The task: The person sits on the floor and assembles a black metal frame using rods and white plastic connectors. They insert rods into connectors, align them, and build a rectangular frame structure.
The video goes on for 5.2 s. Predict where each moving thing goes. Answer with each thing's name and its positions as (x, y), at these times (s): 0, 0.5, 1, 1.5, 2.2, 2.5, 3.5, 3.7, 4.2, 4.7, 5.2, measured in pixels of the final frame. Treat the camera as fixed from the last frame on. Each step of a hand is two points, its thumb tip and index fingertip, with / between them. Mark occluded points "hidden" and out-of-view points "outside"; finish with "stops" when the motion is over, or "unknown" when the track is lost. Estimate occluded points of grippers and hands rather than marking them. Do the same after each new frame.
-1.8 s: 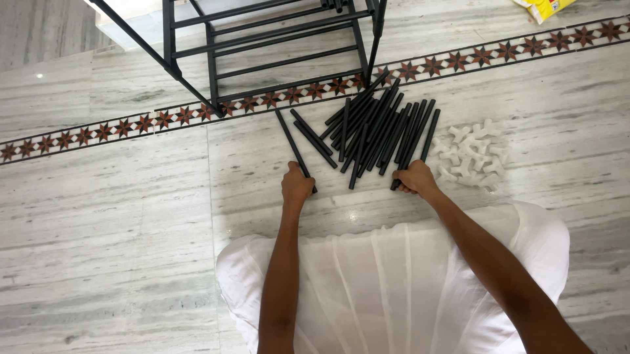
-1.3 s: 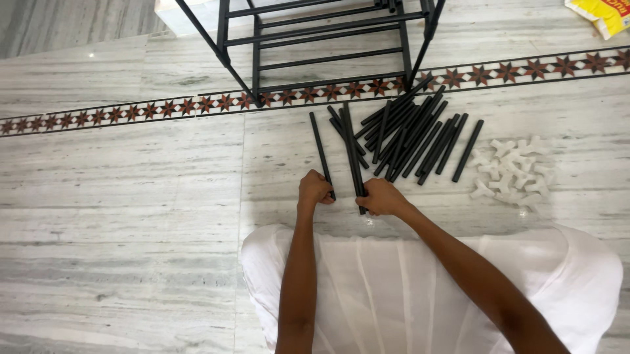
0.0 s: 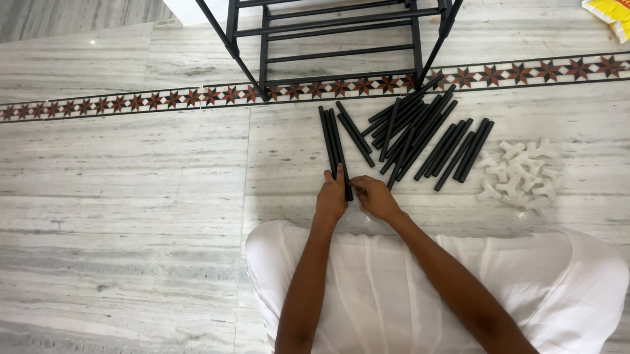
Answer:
long black rod: (328, 146) (323, 138) (299, 132) (297, 137) (297, 137) (297, 137) (297, 137) hidden hidden hidden hidden
bunch of long black rods: (340, 154) (334, 145) (311, 134) stops
handful of long black rods: hidden hidden (408, 97) (404, 101) (314, 125) (305, 139) (325, 156) (315, 152) (311, 152) (296, 160) (298, 159)
long black rod: hidden hidden hidden hidden hidden (419, 133) (415, 132) (413, 132) (384, 142) hidden hidden
bunch of short black rods: (421, 136) (421, 136) (421, 136) (435, 124) (433, 135) (432, 137) (437, 141) stops
left hand: (341, 200)/(339, 164) (334, 191)/(340, 162) (316, 181)/(319, 150) (362, 134)/(362, 129) (325, 170)/(332, 165) (337, 172)/(337, 168) (318, 159)/(328, 162) (330, 163)/(331, 161) (320, 156)/(324, 159) (305, 150)/(309, 156) (303, 149)/(312, 164)
right hand: (361, 193)/(348, 182) (358, 194)/(343, 176) (378, 165)/(375, 156) (379, 167)/(386, 152) (413, 149)/(413, 148) (401, 158)/(411, 166) (363, 177)/(372, 175) (377, 177)/(384, 167) (357, 176)/(368, 180) (413, 180)/(422, 194) (427, 156)/(436, 174)

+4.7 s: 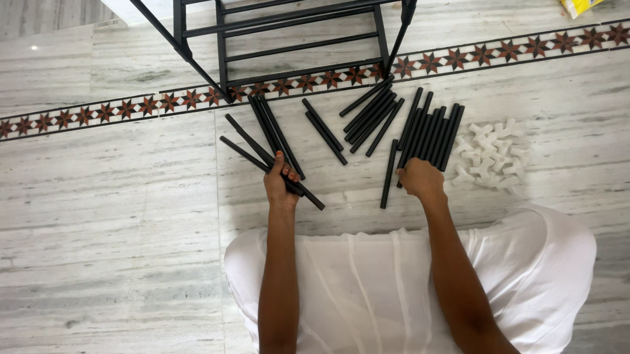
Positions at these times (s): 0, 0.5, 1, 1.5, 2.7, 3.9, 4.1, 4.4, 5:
handful of long black rods: (270, 164) (272, 163) (278, 158) (264, 159) (282, 158) (259, 148) (256, 140) (261, 134) hidden
long black rod: (414, 140) (414, 140) (414, 140) (417, 137) (298, 162) hidden hidden hidden hidden
left hand: (280, 152)/(284, 157) (277, 151)/(288, 165) (289, 158)/(288, 159) (274, 158)/(272, 161) (299, 152)/(297, 154) (277, 157)/(265, 163) (273, 151)/(258, 156) (277, 145)/(257, 146) (299, 146)/(275, 135)
right hand: (392, 171)/(402, 184) (404, 146)/(414, 163) (430, 156)/(442, 148) (390, 184)/(405, 186) (369, 176)/(357, 187) (360, 175)/(362, 169) (357, 176)/(357, 170) stops

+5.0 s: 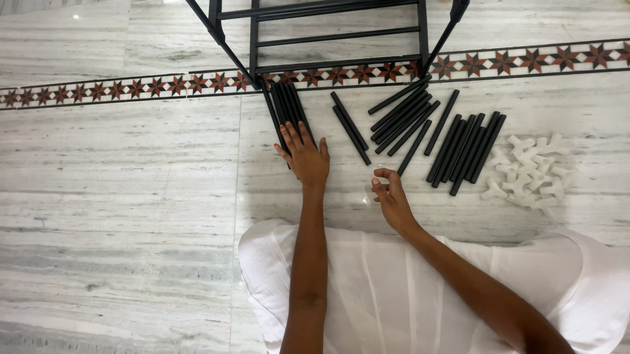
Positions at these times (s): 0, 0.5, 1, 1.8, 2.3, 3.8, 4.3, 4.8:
bunch of short black rods: (444, 134) (444, 134) (437, 134) (417, 137) (399, 141) (404, 141) (400, 144) (404, 147)
pair of short black rods: (350, 128) (350, 128) (360, 108) (381, 115) hidden hidden hidden hidden
left hand: (321, 138)/(297, 125) (355, 136)/(328, 124) (355, 138)/(347, 119) (383, 137)/(365, 121) (376, 153)/(351, 131) (409, 170)/(386, 146) (430, 206)/(414, 168) (435, 206)/(433, 173)
right hand: (375, 178)/(376, 173) (439, 155)/(452, 155) (459, 151)/(486, 144) (442, 156)/(467, 133) (426, 152)/(440, 129) (371, 107)/(374, 102) (392, 94)/(403, 85) (428, 98)/(427, 96)

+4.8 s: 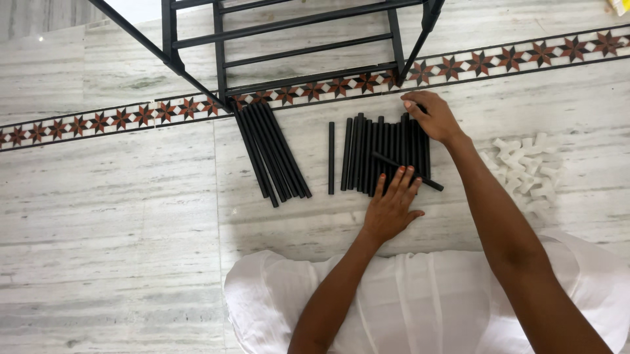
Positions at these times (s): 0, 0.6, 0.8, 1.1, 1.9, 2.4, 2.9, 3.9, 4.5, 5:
left hand: (423, 212)/(418, 178) (433, 209)/(418, 165) (433, 215)/(432, 174) (407, 177)/(393, 145) (365, 147)/(339, 127) (407, 200)/(388, 160) (415, 198)/(401, 155) (375, 175)/(344, 158) (364, 169)/(339, 150) (364, 171)/(339, 151)
right hand: (405, 100)/(405, 97) (419, 112)/(408, 102) (422, 112)/(411, 104) (429, 121)/(425, 110) (406, 135)/(422, 114) (414, 115)/(411, 103) (416, 99)/(395, 103) (356, 103)/(352, 109) (368, 107)/(364, 105) (370, 119)/(367, 109)

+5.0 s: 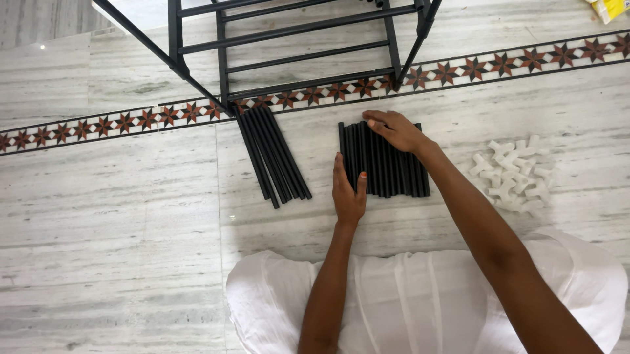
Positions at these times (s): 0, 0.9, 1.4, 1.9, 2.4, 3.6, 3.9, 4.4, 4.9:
left hand: (363, 173)/(339, 155) (365, 170)/(344, 155) (352, 165)/(335, 150) (351, 159)/(339, 142) (350, 159)/(337, 142) (338, 182)/(343, 189) (347, 205)/(354, 207) (357, 205)/(363, 206) (372, 204)/(379, 201)
right hand: (369, 123)/(365, 115) (347, 121)/(345, 114) (459, 115)/(443, 112) (430, 131)/(424, 119) (390, 106)/(395, 124) (388, 212)/(384, 220) (399, 215)/(397, 228) (408, 204)/(395, 213) (410, 201)/(393, 201)

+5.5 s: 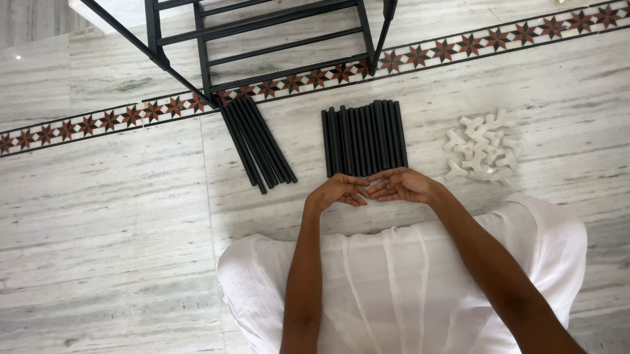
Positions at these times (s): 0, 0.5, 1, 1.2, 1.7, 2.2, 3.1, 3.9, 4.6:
bunch of short black rods: (364, 140) (363, 138) (363, 137) (363, 137) (360, 140) (363, 129) (360, 122) (367, 117) (367, 117)
left hand: (359, 191)/(367, 183) (349, 186)/(354, 185) (344, 185)/(346, 192) (327, 166)/(318, 166) (361, 187)/(333, 137) (364, 172)/(336, 129) (289, 153)/(276, 140) (351, 137)/(341, 132) (341, 157)/(335, 159)
right hand: (385, 183)/(369, 180) (404, 178)/(389, 183) (411, 177)/(398, 181) (409, 163)/(419, 146) (366, 185)/(369, 142) (366, 172)/(367, 137) (367, 152)/(383, 109) (468, 145)/(477, 130) (455, 128)/(475, 118)

